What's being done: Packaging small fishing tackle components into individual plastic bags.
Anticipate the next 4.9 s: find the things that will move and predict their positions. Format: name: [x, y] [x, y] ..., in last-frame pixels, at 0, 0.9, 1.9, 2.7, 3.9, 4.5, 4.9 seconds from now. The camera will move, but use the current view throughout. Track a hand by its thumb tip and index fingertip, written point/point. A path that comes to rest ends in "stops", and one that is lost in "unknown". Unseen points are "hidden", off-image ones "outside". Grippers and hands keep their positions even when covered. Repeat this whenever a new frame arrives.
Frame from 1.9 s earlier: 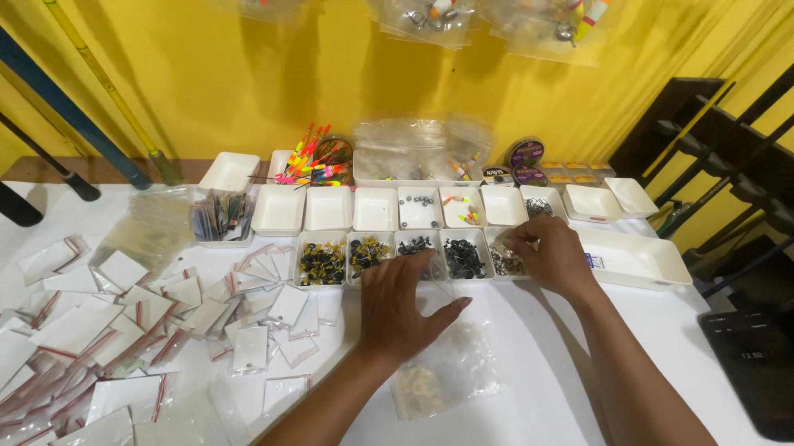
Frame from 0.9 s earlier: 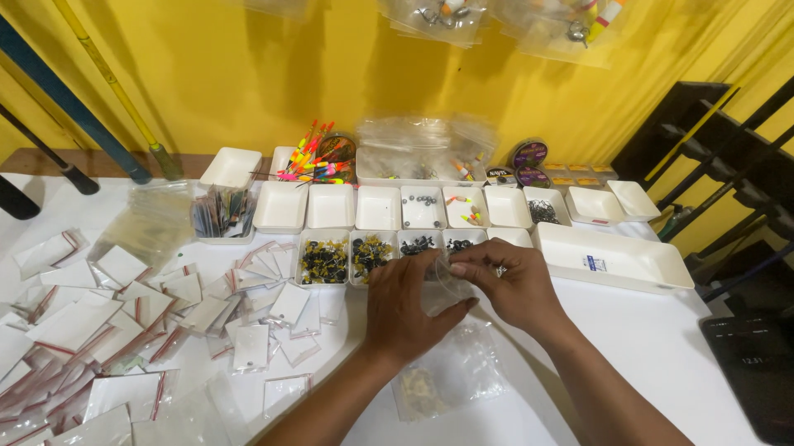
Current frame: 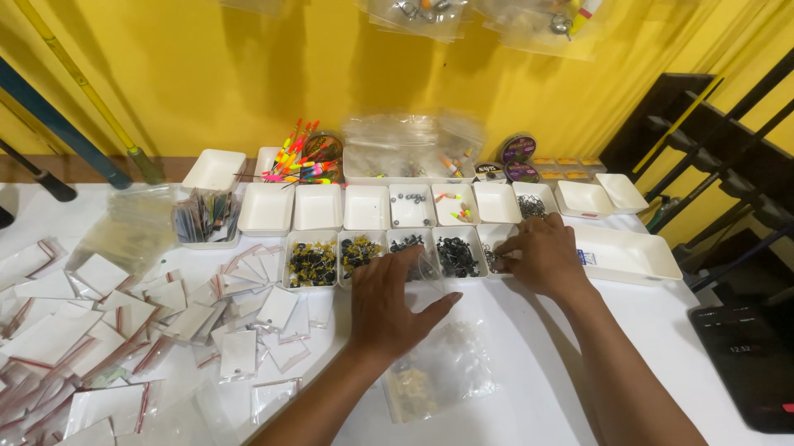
small clear zip bag: [424, 276] [425, 277] [425, 279] [424, 281] [409, 263] [405, 239] [422, 157]
left hand: [453, 298]/[422, 247] [456, 300]/[424, 248] [453, 302]/[423, 248] [453, 301]/[423, 247] [419, 257]/[400, 247] [394, 240]/[376, 221] [394, 247]/[383, 234]
right hand: [502, 262]/[502, 253] [487, 255]/[487, 244] [497, 263]/[498, 250] [496, 240]/[493, 235] [439, 260]/[438, 255] [426, 241]/[426, 235] [438, 149]/[442, 148]

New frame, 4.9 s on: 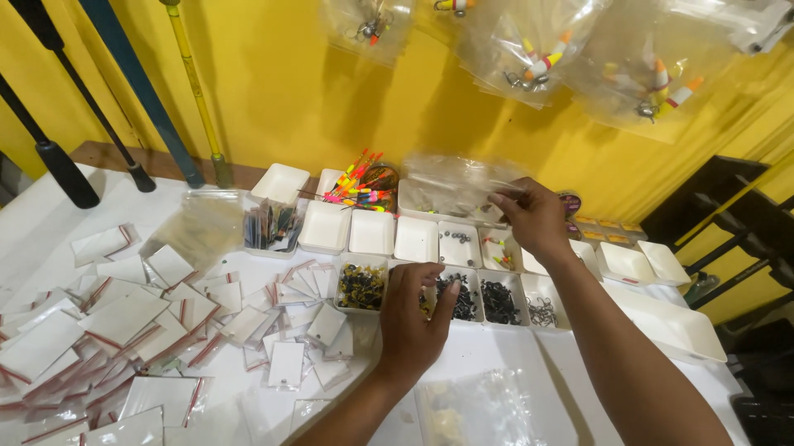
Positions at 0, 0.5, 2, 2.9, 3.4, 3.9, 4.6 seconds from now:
small clear zip bag: [475, 201] [453, 200] hidden hidden hidden hidden hidden
small clear zip bag: hidden hidden [490, 371] [480, 323] stops
left hand: [453, 285]/[442, 270] [454, 287]/[446, 277] [470, 403]/[497, 341] [479, 327]/[486, 292] [494, 345]/[480, 271] [491, 336]/[476, 271] [494, 351]/[493, 287]
right hand: [493, 195]/[496, 195] [470, 204]/[476, 202] [526, 269]/[560, 244] [499, 326]/[497, 315] [485, 320]/[484, 306] [490, 326]/[486, 307] [479, 331]/[459, 330]

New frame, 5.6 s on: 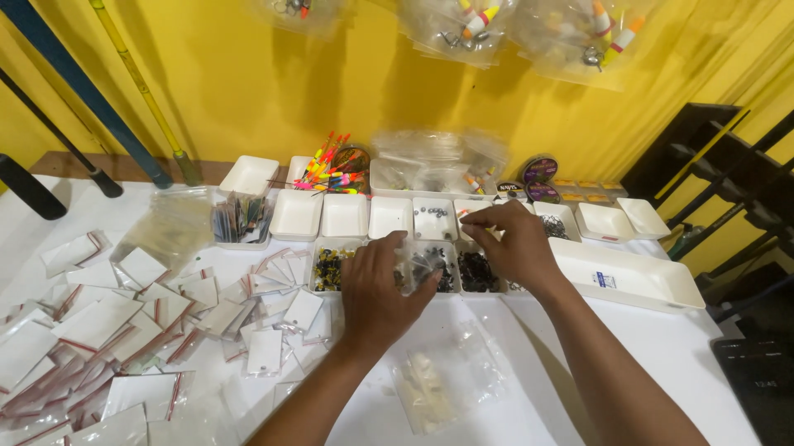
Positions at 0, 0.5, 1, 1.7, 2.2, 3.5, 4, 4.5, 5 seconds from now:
small clear zip bag: [419, 265] [412, 263] [417, 264] [433, 275] [438, 273] [433, 270] [439, 275] [444, 279] [444, 280]
left hand: [435, 276]/[403, 235] [432, 276]/[397, 235] [434, 278]/[402, 235] [453, 293]/[426, 244] [458, 299]/[431, 245] [454, 292]/[425, 243] [457, 298]/[430, 248] [466, 305]/[440, 252] [464, 305]/[439, 251]
right hand: [468, 228]/[466, 218] [422, 218]/[421, 213] [427, 218]/[424, 214] [453, 266]/[448, 256] [500, 235]/[497, 226] [467, 215]/[465, 208] [469, 262]/[464, 246] [517, 252]/[513, 242] [523, 281]/[521, 274]

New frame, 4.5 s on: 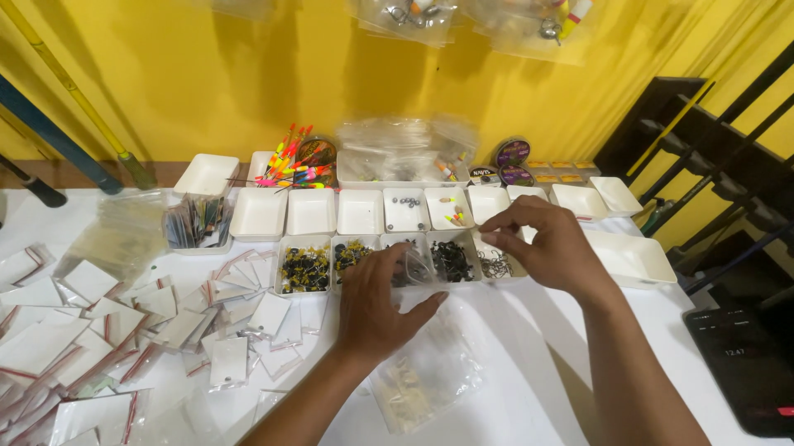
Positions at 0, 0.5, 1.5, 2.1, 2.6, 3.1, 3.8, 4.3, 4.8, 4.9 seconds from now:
left hand: [440, 296]/[410, 244] [437, 297]/[409, 243] [440, 300]/[413, 247] [444, 304]/[415, 250] [444, 298]/[413, 246] [448, 299]/[411, 244] [430, 280]/[400, 235] [448, 297]/[401, 237] [398, 257]/[399, 260] [392, 250]/[396, 254]
right hand: [489, 239]/[484, 229] [499, 266]/[497, 259] [507, 240]/[503, 237] [455, 249]/[450, 248] [424, 274]/[422, 273] [427, 273]/[424, 276] [436, 273]/[436, 269] [438, 277]/[435, 272] [432, 277]/[438, 237] [423, 291]/[431, 244]

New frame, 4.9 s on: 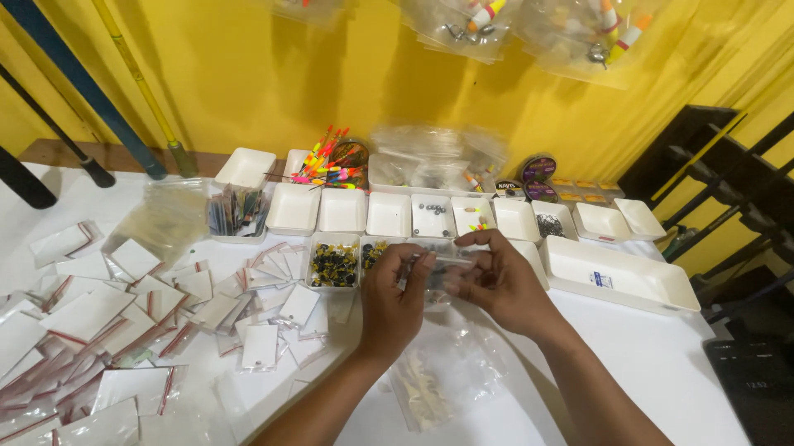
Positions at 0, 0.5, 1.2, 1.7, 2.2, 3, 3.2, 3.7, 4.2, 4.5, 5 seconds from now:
small clear zip bag: [444, 274] [432, 212] [404, 164] [403, 170] hidden hidden hidden hidden hidden hidden hidden
small clear zip bag: hidden hidden hidden hidden hidden [472, 338] [469, 318] [451, 277] [446, 276] [446, 275] [451, 284]
left hand: [425, 251]/[427, 255] [402, 239]/[382, 232] [421, 255]/[414, 256] [419, 254]/[413, 257] [460, 281]/[447, 279] [468, 374]/[480, 303] [468, 348]/[473, 287] [479, 319]/[446, 235] [467, 302]/[439, 232] [470, 300]/[443, 237] [462, 309]/[456, 250]
right hand: [449, 294]/[458, 249] [447, 209]/[455, 205] [411, 167]/[418, 169] [418, 181]/[424, 187] [436, 183]/[448, 166] [485, 246]/[493, 228] [492, 266]/[495, 250] [471, 286]/[466, 276] [465, 287]/[463, 261] [477, 264]/[477, 257] [449, 313]/[442, 302]

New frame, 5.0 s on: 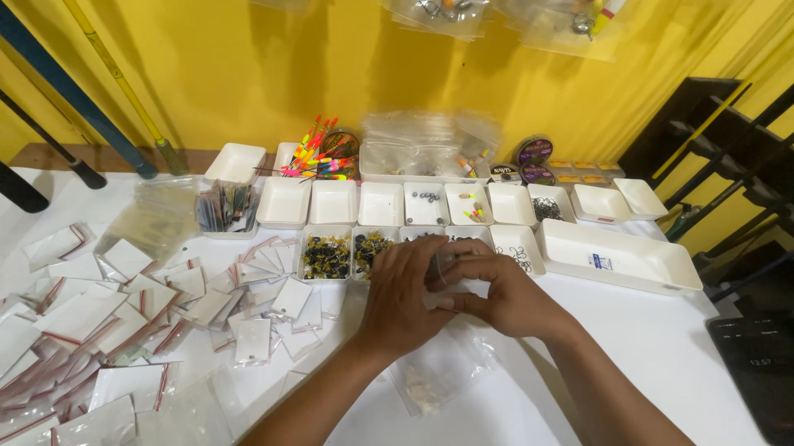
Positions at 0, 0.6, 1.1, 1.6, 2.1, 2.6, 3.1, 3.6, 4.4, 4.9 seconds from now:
small clear zip bag: [440, 274] [445, 270] [441, 273] [430, 259] [417, 251] [412, 247] [411, 248] [429, 256] stops
left hand: [454, 298]/[445, 239] [455, 307]/[441, 235] [463, 309]/[445, 238] [444, 280]/[419, 229] [431, 265]/[400, 220] [428, 260]/[395, 215] [427, 258]/[395, 215] [449, 279]/[420, 228] stops
right hand: [439, 303]/[432, 292] [448, 281]/[448, 288] [445, 289]/[458, 302] [461, 258]/[454, 248] [443, 202]/[442, 199] [434, 202]/[437, 199] [439, 201]/[443, 191] [438, 249]/[434, 241] [474, 218]/[478, 214] [475, 210]/[478, 208]

